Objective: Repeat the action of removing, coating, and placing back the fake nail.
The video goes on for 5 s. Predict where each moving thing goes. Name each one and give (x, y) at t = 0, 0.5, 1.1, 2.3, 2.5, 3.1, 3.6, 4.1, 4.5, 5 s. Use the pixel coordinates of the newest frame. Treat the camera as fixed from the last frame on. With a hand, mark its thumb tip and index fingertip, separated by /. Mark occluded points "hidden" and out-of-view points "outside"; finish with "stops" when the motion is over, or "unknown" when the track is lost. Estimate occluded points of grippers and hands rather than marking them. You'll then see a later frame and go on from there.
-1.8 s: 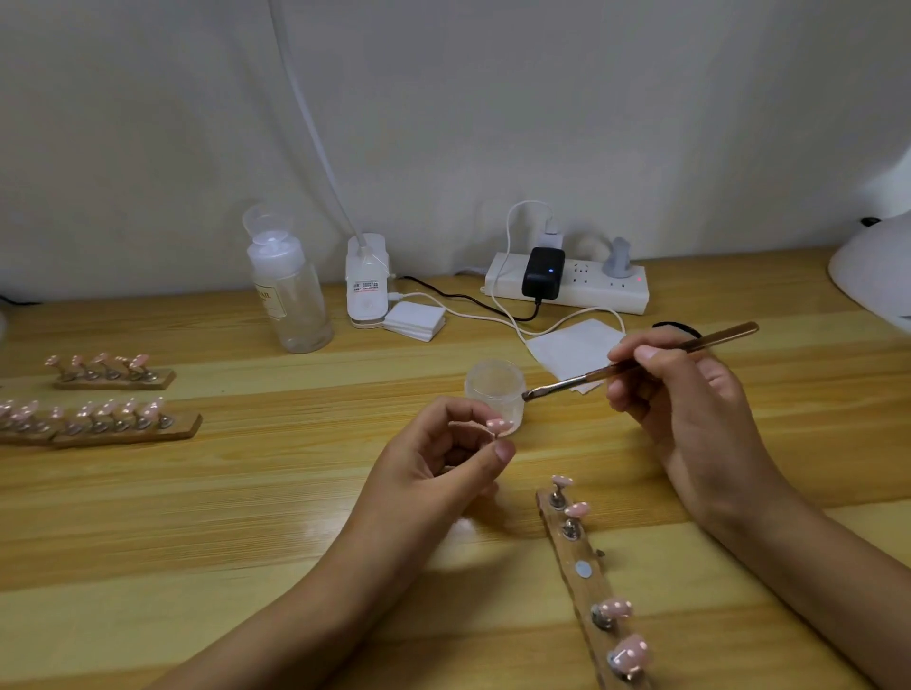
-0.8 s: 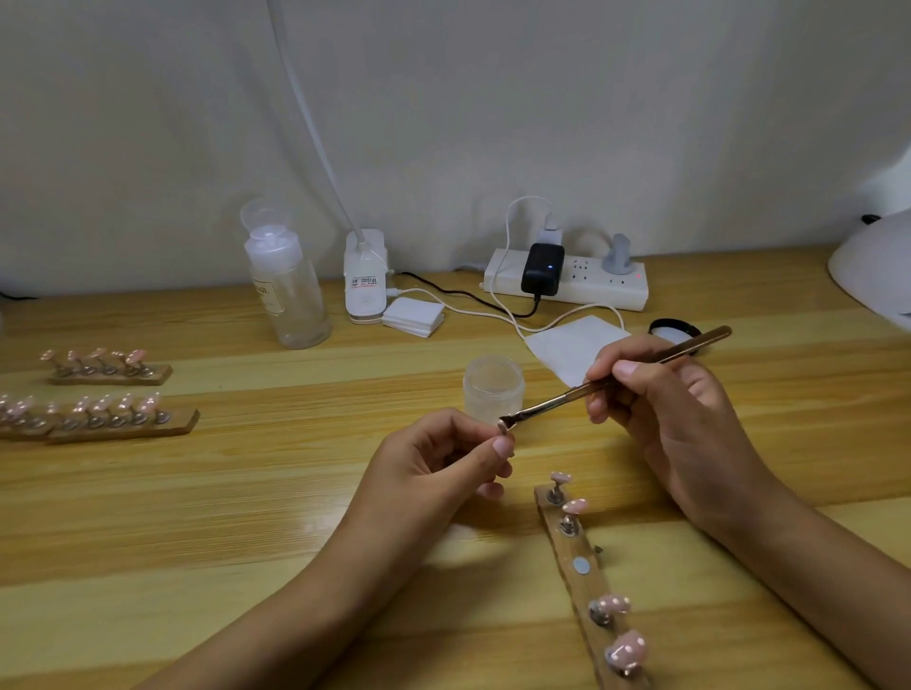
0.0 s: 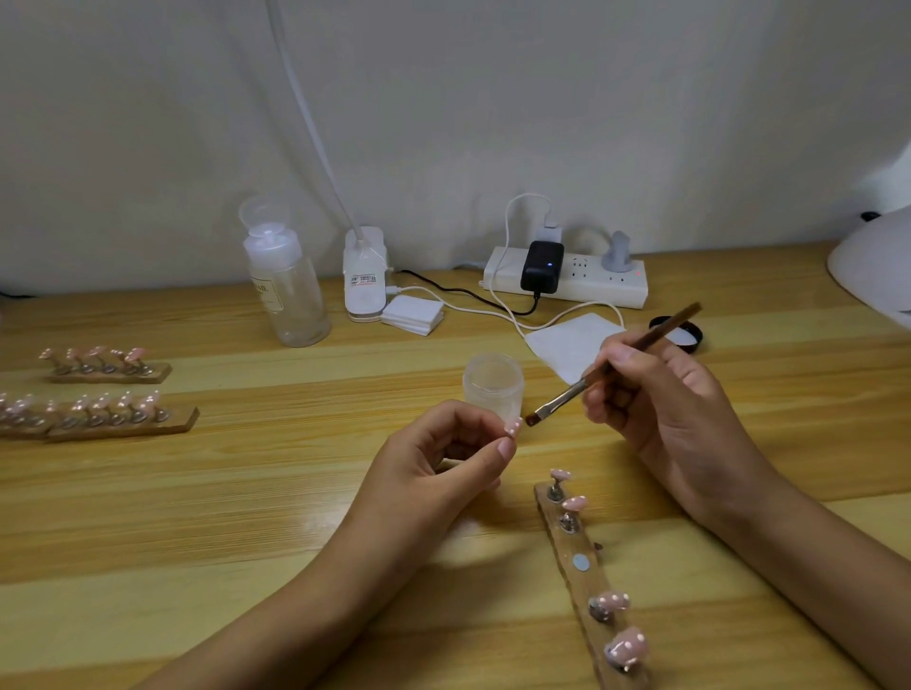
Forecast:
brown-handled nail brush: (613, 364) (609, 370) (616, 368) (622, 374) (615, 378) (640, 366) (615, 378) (625, 373) (626, 374) (644, 350)
pink dotted fake nail on metal stand: (512, 428) (514, 435) (520, 436) (522, 439) (517, 441) (524, 445) (522, 448) (517, 435) (512, 436) (514, 427)
left hand: (516, 448)/(519, 445) (518, 454)/(520, 450) (521, 456)/(517, 454) (520, 452)/(522, 453) (517, 451)/(523, 453) (519, 455)/(520, 460) (518, 458)/(517, 464) (516, 451)/(518, 456) (515, 453)/(510, 455) (513, 449)/(510, 450)
right hand: (606, 353)/(604, 360) (606, 361)/(593, 365) (606, 357)/(602, 362) (619, 375)/(608, 375) (611, 382)/(601, 381) (630, 369)/(617, 368) (606, 374)/(596, 379) (620, 375)/(606, 373) (612, 381)/(595, 377) (628, 349)/(607, 349)

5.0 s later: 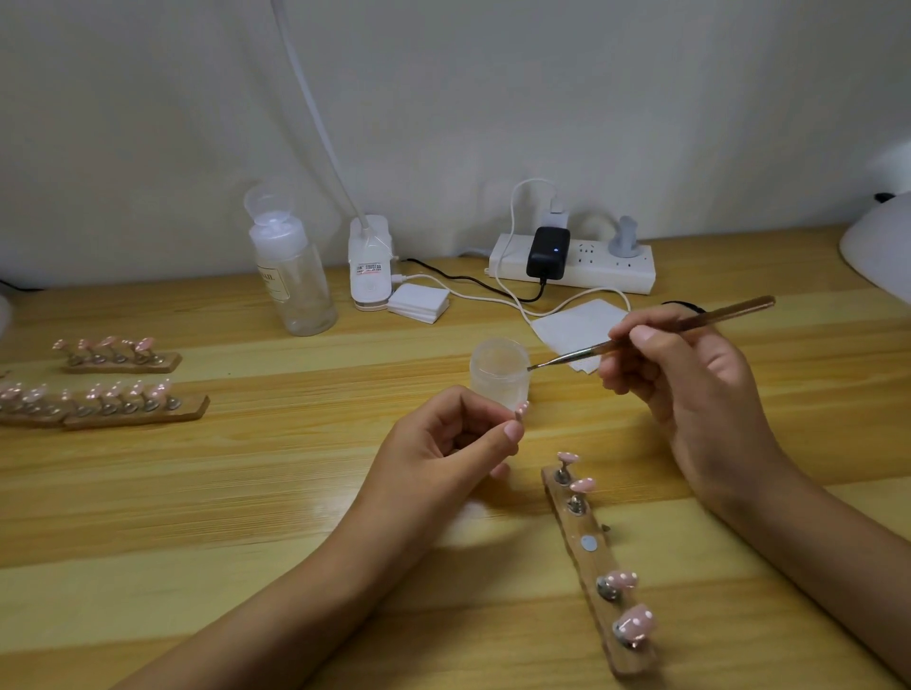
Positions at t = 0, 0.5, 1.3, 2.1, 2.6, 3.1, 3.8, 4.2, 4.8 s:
brown-handled nail brush: (652, 333) (609, 355) (619, 349) (611, 358) (622, 354) (639, 339) (636, 340) (644, 330) (656, 326)
pink dotted fake nail on metal stand: (521, 411) (520, 419) (522, 419) (528, 431) (532, 425) (527, 417) (597, 535) stops
pink dotted fake nail on metal stand: (616, 583) (616, 583) (616, 583) (616, 583) (616, 583) (616, 583) (616, 583) (621, 564) (601, 521)
left hand: (520, 433)/(518, 434) (526, 439)/(528, 435) (524, 436)/(526, 443) (528, 443)/(528, 444) (531, 442)/(528, 445) (539, 435)/(525, 431) (607, 572)/(596, 556) (631, 579)/(629, 568) (606, 543)/(616, 552)
right hand: (636, 332)/(614, 332) (601, 335)/(587, 359) (604, 335)/(594, 352) (596, 338)/(593, 363) (606, 339)/(599, 358) (629, 316)/(614, 335) (624, 324)/(610, 339) (625, 324)/(607, 326) (630, 325)/(615, 318)

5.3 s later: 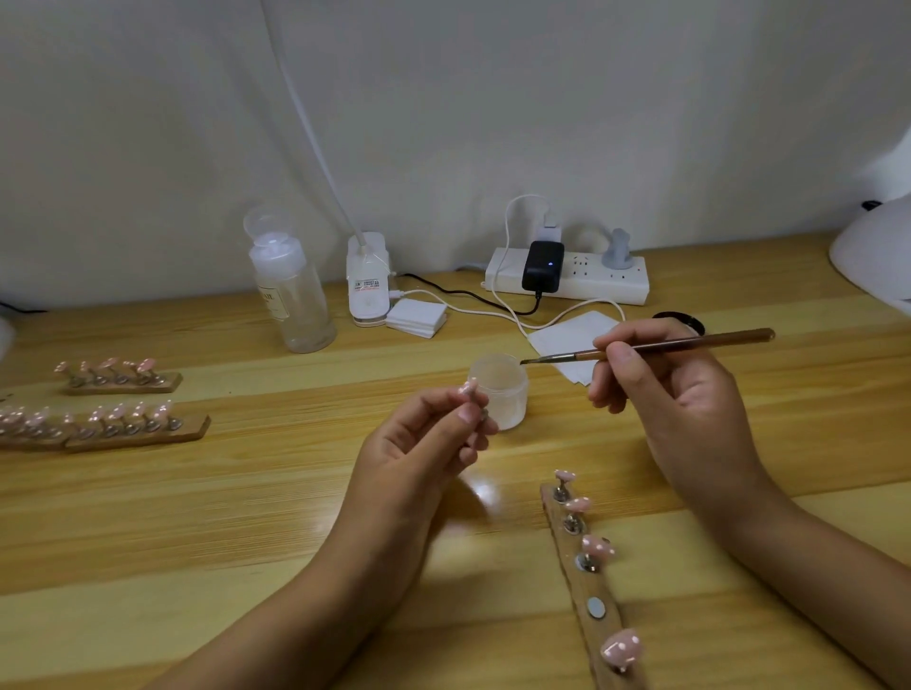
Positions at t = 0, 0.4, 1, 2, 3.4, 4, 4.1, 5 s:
brown-handled nail brush: (648, 347) (643, 359) (606, 386) (648, 358) (626, 366) (622, 372) (630, 370) (626, 379)
pink dotted fake nail on metal stand: (468, 390) (442, 379) (492, 411) (474, 403) (519, 433) (522, 435) (523, 435) (540, 454)
small frosted gel jar: (498, 391) (498, 391) (529, 399) (502, 393) stops
left hand: (480, 413)/(487, 399) (456, 389)/(467, 382) (495, 424)/(511, 422) (476, 412)/(493, 424) (532, 446)/(528, 441) (520, 455)/(522, 458) (520, 455)/(520, 455) (532, 461)/(544, 460)
right hand: (610, 345)/(597, 344) (606, 357)/(587, 351) (560, 396)/(542, 399) (615, 357)/(591, 362) (620, 361)/(602, 368) (612, 370)/(595, 379) (613, 370)/(597, 376) (612, 373)/(597, 387)

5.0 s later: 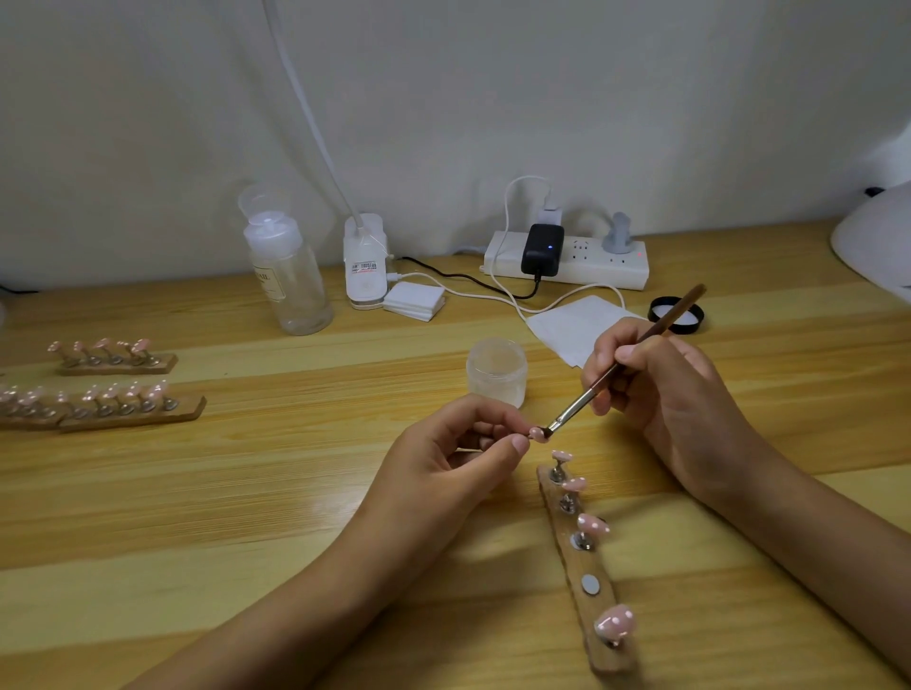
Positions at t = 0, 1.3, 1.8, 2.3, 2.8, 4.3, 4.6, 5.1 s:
brown-handled nail brush: (625, 360) (636, 352) (618, 349) (609, 354) (632, 321) (616, 344) (625, 335) (613, 346)
pink dotted fake nail on metal stand: (537, 434) (531, 423) (522, 419) (531, 428) (530, 423) (528, 426) (533, 426) (533, 434)
left hand: (529, 441)/(541, 440) (525, 437)/(530, 440) (535, 444)/(522, 432) (535, 445)/(536, 441) (533, 437)/(537, 432) (529, 437)/(529, 439) stops
right hand: (611, 354)/(595, 368) (624, 349)/(607, 352) (610, 323)/(602, 351) (600, 330)/(598, 350) (630, 306)/(591, 306) (599, 334)/(590, 347) (605, 330)/(592, 340) (600, 343)/(585, 350)

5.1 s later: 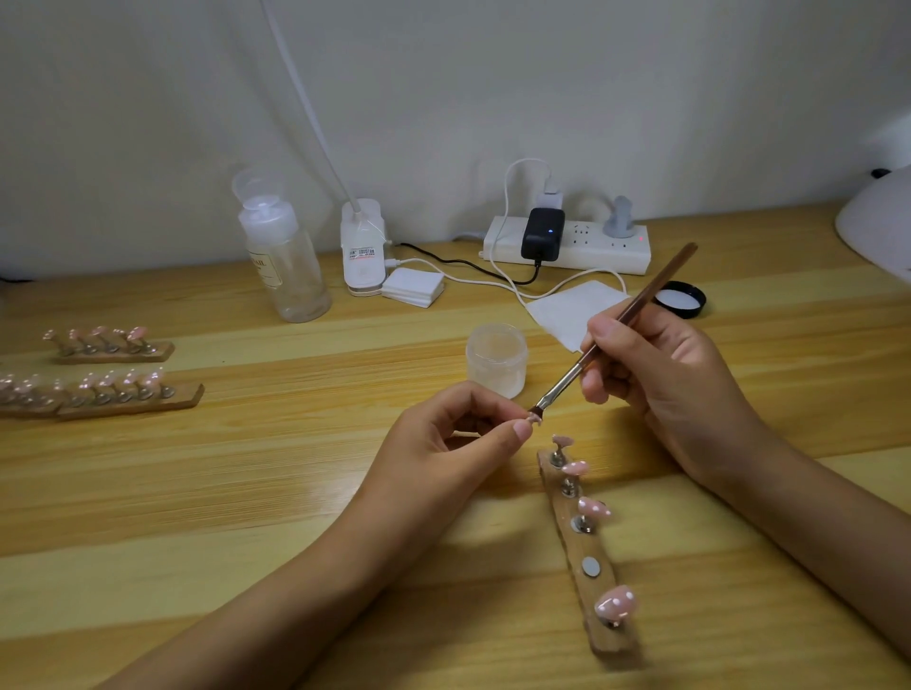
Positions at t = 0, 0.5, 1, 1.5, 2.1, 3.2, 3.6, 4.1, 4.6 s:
brown-handled nail brush: (615, 329) (649, 303) (641, 329) (628, 325) (649, 308) (616, 335) (625, 330) (620, 333) (640, 325)
pink dotted fake nail on metal stand: (534, 418) (509, 389) (505, 383) (510, 386) (509, 387) (519, 402) (521, 400) (515, 397) (517, 392)
small frosted gel jar: (497, 360) (497, 360) (522, 358) (523, 358) (504, 361) stops
left hand: (528, 428)/(530, 428) (508, 401)/(510, 401) (501, 390)/(510, 395) (506, 398)/(514, 402) (506, 398)/(514, 395) (523, 413)/(520, 414) stops
right hand: (602, 325)/(587, 334) (612, 305)/(597, 308) (584, 338)/(571, 332) (578, 334)/(569, 334) (637, 310)/(620, 302) (606, 333)/(593, 341) (612, 334)/(601, 334) stops

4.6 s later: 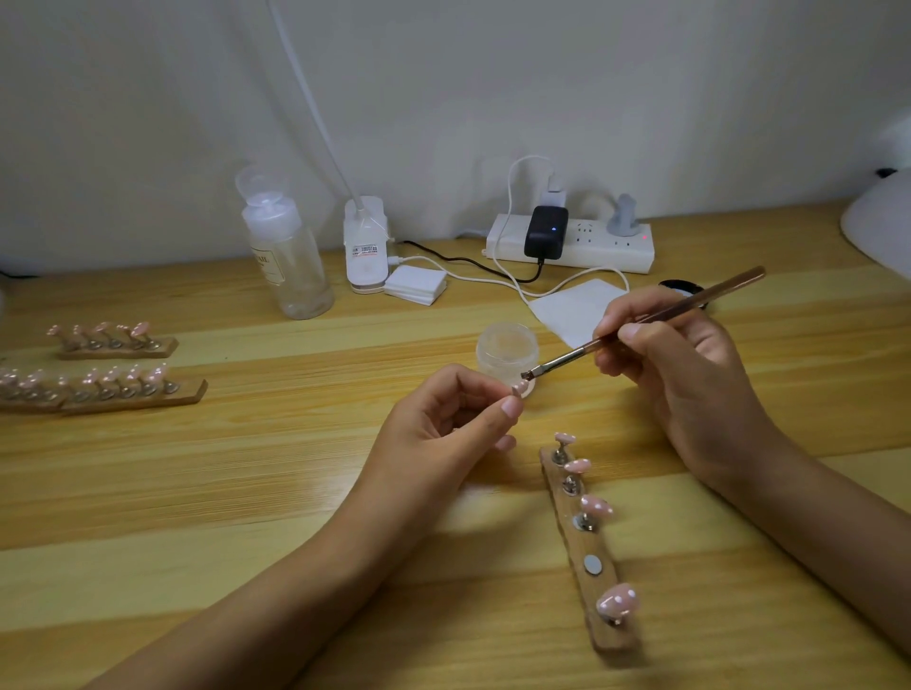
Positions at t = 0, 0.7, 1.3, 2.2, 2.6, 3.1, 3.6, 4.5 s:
brown-handled nail brush: (643, 323) (623, 334) (620, 320) (631, 315) (626, 321) (616, 331) (619, 327) (631, 314)
pink dotted fake nail on metal stand: (520, 390) (513, 394) (514, 391) (527, 403) (533, 407) (531, 420) (532, 420) (526, 403)
left hand: (523, 408)/(519, 407) (525, 415)/(524, 412) (527, 418)/(522, 413) (534, 423)/(533, 419) (533, 428)/(531, 426) (532, 432)/(532, 434) (533, 429)/(531, 437) (536, 419)/(536, 411)
right hand: (618, 332)/(605, 334) (611, 347)/(597, 344) (612, 312)/(599, 329) (619, 302)/(605, 316) (614, 303)/(610, 322) (600, 312)/(600, 332) (606, 310)/(598, 329) (613, 299)/(603, 317)

